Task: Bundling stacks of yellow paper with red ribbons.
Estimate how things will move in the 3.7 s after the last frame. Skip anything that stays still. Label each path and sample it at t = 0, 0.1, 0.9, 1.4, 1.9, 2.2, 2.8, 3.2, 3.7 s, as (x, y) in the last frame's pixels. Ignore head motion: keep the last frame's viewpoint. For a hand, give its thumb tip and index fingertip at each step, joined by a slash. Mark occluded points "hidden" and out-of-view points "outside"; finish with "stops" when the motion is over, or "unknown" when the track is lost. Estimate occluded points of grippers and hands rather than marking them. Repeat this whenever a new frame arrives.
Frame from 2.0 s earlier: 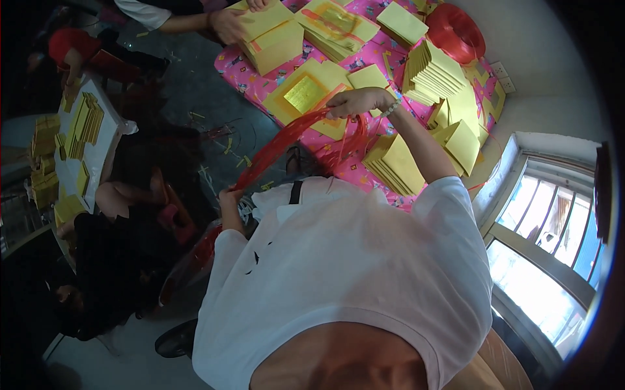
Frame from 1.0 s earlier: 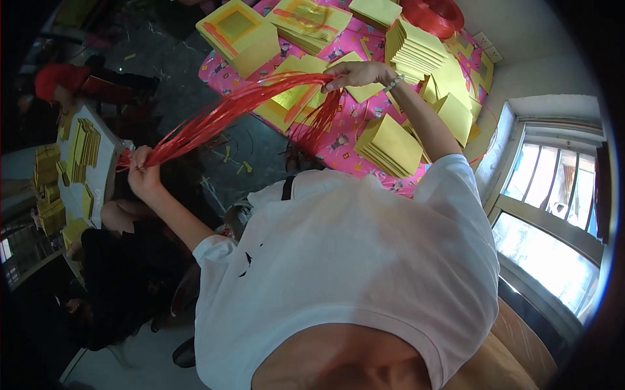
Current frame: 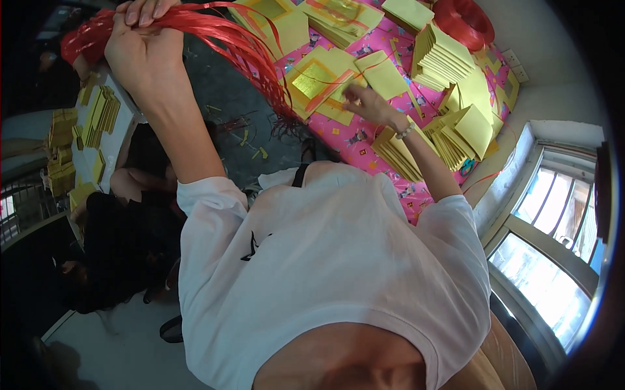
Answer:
bunch of red ribbons: (210, 27) (207, 29) (287, 107) (288, 105) (282, 94) (297, 99) (305, 88) (298, 98) (335, 80)
left hand: (121, 4)/(122, 15) (123, 1)/(122, 14) (179, 139)/(175, 143) (288, 102)/(271, 77) (227, 111)/(229, 101) (225, 140)/(223, 132) (262, 105)/(264, 98) (241, 138)/(237, 127) (324, 91)/(323, 74)
right hand: (346, 107)/(346, 94) (335, 92)/(338, 68) (356, 100)/(364, 108) (296, 105)/(309, 108) (337, 101)/(344, 104) (335, 94)/(341, 98) (335, 97)/(344, 100) (347, 92)/(355, 95) (343, 83)/(348, 82)

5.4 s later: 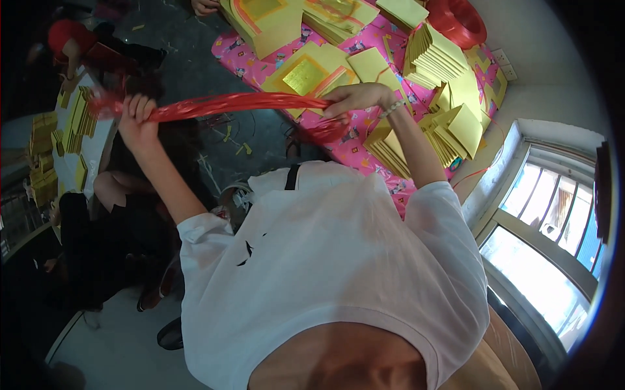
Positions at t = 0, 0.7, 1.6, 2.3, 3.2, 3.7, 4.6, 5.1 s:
bunch of red ribbons: (249, 101) (290, 100) (289, 86) (293, 83) (313, 70) (345, 60) (276, 101) (306, 107)
left hand: (125, 99)/(126, 105) (269, 109)/(254, 84) (220, 125)/(208, 108) (238, 100)/(239, 90) (314, 73)/(319, 70) (347, 76)/(348, 76) (191, 84)/(189, 90) (221, 130)/(230, 130)
right hand: (327, 114)/(333, 119) (295, 103)/(310, 107) (320, 90)/(326, 94) (345, 90)/(349, 91) (374, 67)/(374, 65) (359, 36)/(347, 31) (335, 117)/(343, 123) (332, 108)/(342, 113)

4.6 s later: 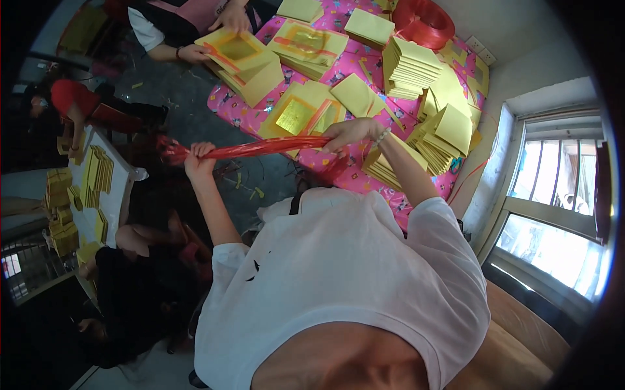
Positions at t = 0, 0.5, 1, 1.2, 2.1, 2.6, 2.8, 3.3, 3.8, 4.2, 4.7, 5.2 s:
bunch of red ribbons: (269, 146) (300, 145) (308, 140) (305, 143) (311, 137) (307, 130) (295, 136) (317, 128) (320, 128) (321, 109) (331, 106) (315, 113)
left hand: (193, 142)/(191, 148) (229, 180)/(237, 178) (279, 165)/(285, 135) (301, 156)/(301, 124) (274, 164)/(263, 138) (253, 150)/(252, 139) (255, 164)/(249, 150) (292, 140)/(291, 130) (320, 143)/(312, 116) (320, 115)/(323, 112) (336, 110)/(343, 109) (317, 88)/(326, 95)
right hand: (323, 150)/(332, 154) (321, 142)/(332, 144) (316, 144)/(325, 143) (310, 150)/(317, 149) (324, 143)/(330, 142) (336, 139)/(344, 139) (334, 136)/(342, 138) (335, 136)/(339, 134) (337, 131)/(341, 128) (350, 96)/(352, 104) (356, 80)/(350, 82) (345, 76)/(333, 80)

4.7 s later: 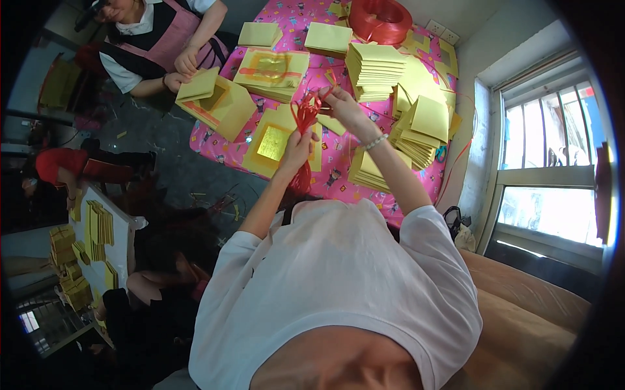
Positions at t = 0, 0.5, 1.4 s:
bunch of red ribbons: (304, 127) (288, 138) (278, 168)
left hand: (310, 129)/(316, 127) (284, 114)/(295, 118) (227, 205)/(228, 204)
right hand: (321, 96)/(316, 99) (310, 95)/(299, 101) (321, 150)/(327, 154)

